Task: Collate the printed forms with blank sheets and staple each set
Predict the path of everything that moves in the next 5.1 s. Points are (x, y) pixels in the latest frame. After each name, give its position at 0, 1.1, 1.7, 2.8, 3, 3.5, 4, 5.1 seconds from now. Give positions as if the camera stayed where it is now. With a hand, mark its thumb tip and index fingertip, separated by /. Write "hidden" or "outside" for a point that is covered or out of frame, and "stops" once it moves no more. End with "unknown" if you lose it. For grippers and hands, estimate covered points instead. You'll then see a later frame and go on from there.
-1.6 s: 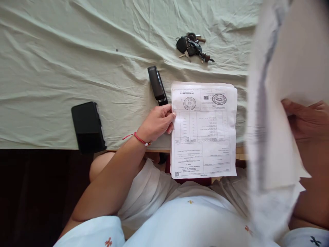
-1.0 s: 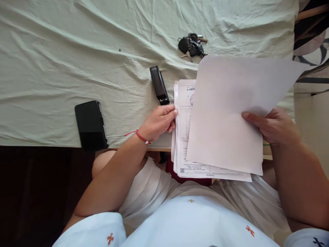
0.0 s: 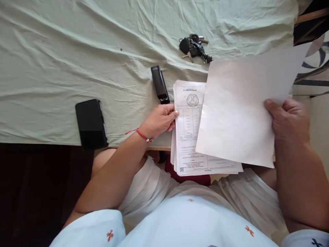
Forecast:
sheaf of white papers with blank top sheet: (241, 110) (214, 125) (213, 125) (210, 124) (211, 125) (212, 120) (218, 123) (251, 106)
stack of printed forms: (189, 129) hidden hidden hidden hidden hidden hidden (196, 128)
left hand: (178, 113)/(177, 119) (179, 108)/(175, 117) (180, 112)/(175, 119) (187, 113)/(180, 119) (188, 113)/(182, 118) (186, 112)/(186, 113) (186, 109)/(180, 117) (183, 116)/(181, 105)
right hand: (261, 101)/(263, 96) (236, 113)/(235, 118) (234, 113)/(232, 118) (235, 114)/(244, 98) (238, 112)/(245, 97) (241, 111)/(237, 108) (237, 111)/(237, 106) (257, 103)/(261, 93)

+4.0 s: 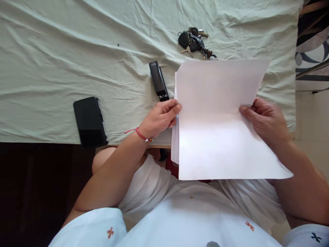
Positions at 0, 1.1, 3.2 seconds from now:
sheaf of white papers with blank top sheet: (218, 120) (253, 102) (210, 121)
left hand: (186, 105)/(180, 114) (182, 114)/(180, 102) (178, 106)/(177, 106)
right hand: (239, 107)/(238, 102) (259, 98)/(263, 88) (237, 112)/(238, 113)

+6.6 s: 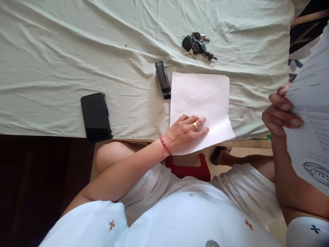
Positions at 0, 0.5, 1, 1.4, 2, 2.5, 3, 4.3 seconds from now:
sheaf of white papers with blank top sheet: (310, 117) (229, 112) (220, 103) (215, 105) (235, 98) (239, 99) (224, 106) (240, 104)
stack of printed forms: hidden hidden hidden hidden (184, 113) (188, 116) (178, 127) (186, 114)
blank white sheet: (199, 111) (188, 103) (175, 94) (175, 94) hidden hidden hidden hidden
right hand: (283, 90)/(268, 92) (245, 102)/(246, 99) (243, 100)/(244, 97) (231, 104)/(234, 93) (252, 102)/(254, 98) (256, 103)/(258, 99) (237, 106)/(238, 102) (256, 104)/(258, 100)

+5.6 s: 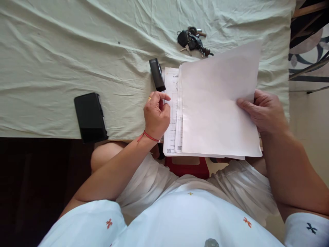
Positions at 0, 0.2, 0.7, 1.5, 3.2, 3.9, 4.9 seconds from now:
sheaf of white papers with blank top sheet: (220, 106) (215, 106) (204, 110) (212, 105) (196, 118) (209, 91) (216, 94)
left hand: (164, 106)/(169, 102) (167, 104)/(165, 101) (166, 107)/(172, 104) (164, 103)/(166, 100) (170, 111)/(165, 101) (176, 100)/(170, 99) (191, 116)/(189, 101)
right hand: (236, 102)/(236, 96) (231, 102)/(230, 97) (231, 101)/(232, 105) (240, 97)/(241, 102) (220, 102)/(219, 100) (226, 104)/(226, 95) (236, 101)/(231, 94)

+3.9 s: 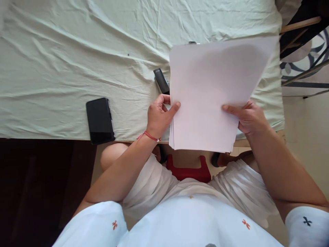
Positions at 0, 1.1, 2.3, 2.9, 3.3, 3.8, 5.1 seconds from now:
sheaf of white papers with blank top sheet: (208, 96) (214, 99) (206, 140) (206, 150) (204, 152) (207, 151) (199, 151)
left hand: (179, 104)/(173, 103) (192, 118)/(190, 105) (193, 111)/(193, 119) (201, 117)/(194, 129) (198, 114)/(192, 127) (197, 117)/(190, 129) (198, 117)/(192, 129)
right hand: (223, 107)/(223, 100) (232, 104)/(228, 99) (232, 96)/(237, 77) (220, 107)/(216, 104) (220, 103)/(213, 104) (209, 102)/(205, 98) (206, 99)/(205, 105)

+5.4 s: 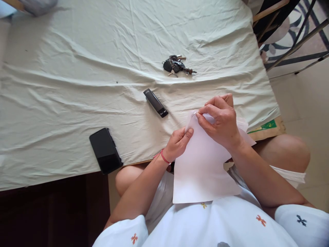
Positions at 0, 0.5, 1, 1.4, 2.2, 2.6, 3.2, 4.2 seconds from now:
right hand: (198, 112)/(199, 117) (196, 113)/(195, 112) (197, 113)/(196, 114) (201, 114)/(200, 114) (198, 111)/(198, 108) (203, 112)/(201, 113) stops

